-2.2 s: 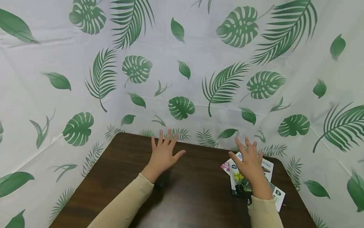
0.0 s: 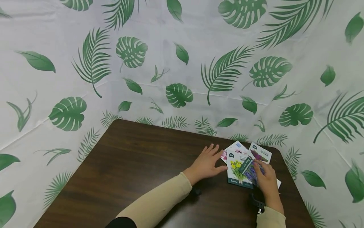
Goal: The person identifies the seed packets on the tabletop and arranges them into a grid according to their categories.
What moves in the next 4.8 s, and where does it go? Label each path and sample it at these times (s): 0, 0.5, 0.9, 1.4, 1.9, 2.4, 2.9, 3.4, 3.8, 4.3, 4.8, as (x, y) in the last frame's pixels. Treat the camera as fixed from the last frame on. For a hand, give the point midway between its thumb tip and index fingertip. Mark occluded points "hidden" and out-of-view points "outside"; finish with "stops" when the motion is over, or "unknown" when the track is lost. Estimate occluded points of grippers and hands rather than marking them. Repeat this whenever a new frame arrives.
yellow tulip seed packet: (238, 169) (238, 169) (239, 169) (238, 169) (232, 170) (221, 168) (213, 165) (208, 164) (202, 161) (195, 159) (184, 153)
left hand: (227, 158) (238, 171) (239, 181) (237, 181) (229, 179) (224, 173) (219, 172) (213, 169) (208, 167) (200, 164) (190, 158)
right hand: (256, 162) (254, 170) (253, 170) (254, 167) (252, 169) (252, 169) (252, 169) (256, 168) (256, 168) (253, 168) (252, 168)

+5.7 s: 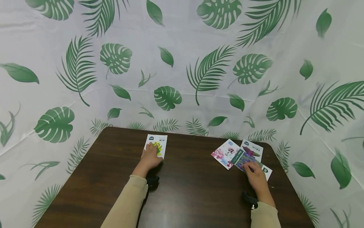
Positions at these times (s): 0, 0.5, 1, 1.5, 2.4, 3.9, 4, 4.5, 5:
lavender seed packet: (250, 165) (252, 166) (252, 165) (251, 164) (243, 164) (230, 162) (229, 161) (221, 160) (212, 160)
right hand: (245, 166) (245, 164) (247, 165) (249, 166) (243, 167) (230, 164) (229, 164) (222, 164) (212, 165)

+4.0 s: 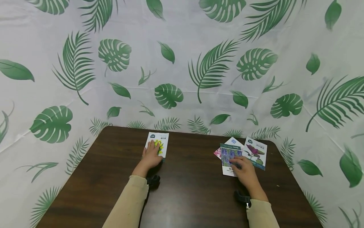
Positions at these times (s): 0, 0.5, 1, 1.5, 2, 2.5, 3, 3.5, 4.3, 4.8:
lavender seed packet: (233, 160) (224, 159) (215, 159) (207, 159) (198, 156) (192, 151) (191, 148) stops
right hand: (232, 163) (225, 163) (215, 164) (207, 165) (197, 161) (195, 160) (193, 158) (193, 158) (195, 156) (220, 146)

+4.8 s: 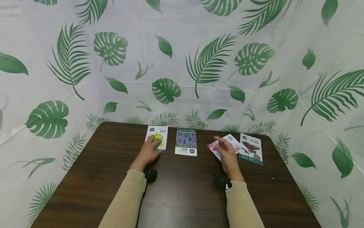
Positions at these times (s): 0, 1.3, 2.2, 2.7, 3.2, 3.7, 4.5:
pink blossom seed packet: (225, 148) (224, 148) (222, 149) (220, 152) (218, 157) (217, 161) (208, 165)
right hand: (217, 141) (221, 147) (218, 151) (218, 150) (216, 154) (213, 155) (204, 159)

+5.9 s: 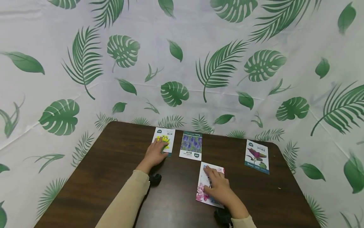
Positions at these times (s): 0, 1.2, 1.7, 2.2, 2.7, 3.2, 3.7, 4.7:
pink blossom seed packet: (210, 184) (186, 190) (170, 187) (162, 186) (158, 184) (156, 185) (155, 183) (159, 183)
right hand: (205, 177) (183, 188) (171, 185) (166, 187) (165, 188) (165, 189) (163, 186) (189, 167)

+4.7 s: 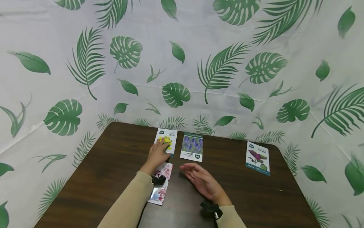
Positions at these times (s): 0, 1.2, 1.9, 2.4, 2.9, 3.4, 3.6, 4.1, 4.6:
magenta flower seed packet: (258, 158) (258, 158) (257, 157) (258, 157) (256, 158) (253, 161) (252, 162) (252, 163) (248, 165)
right hand: (190, 168) (247, 154) (254, 159) (251, 161) (249, 161) (249, 164) (248, 164) (248, 164) (246, 167)

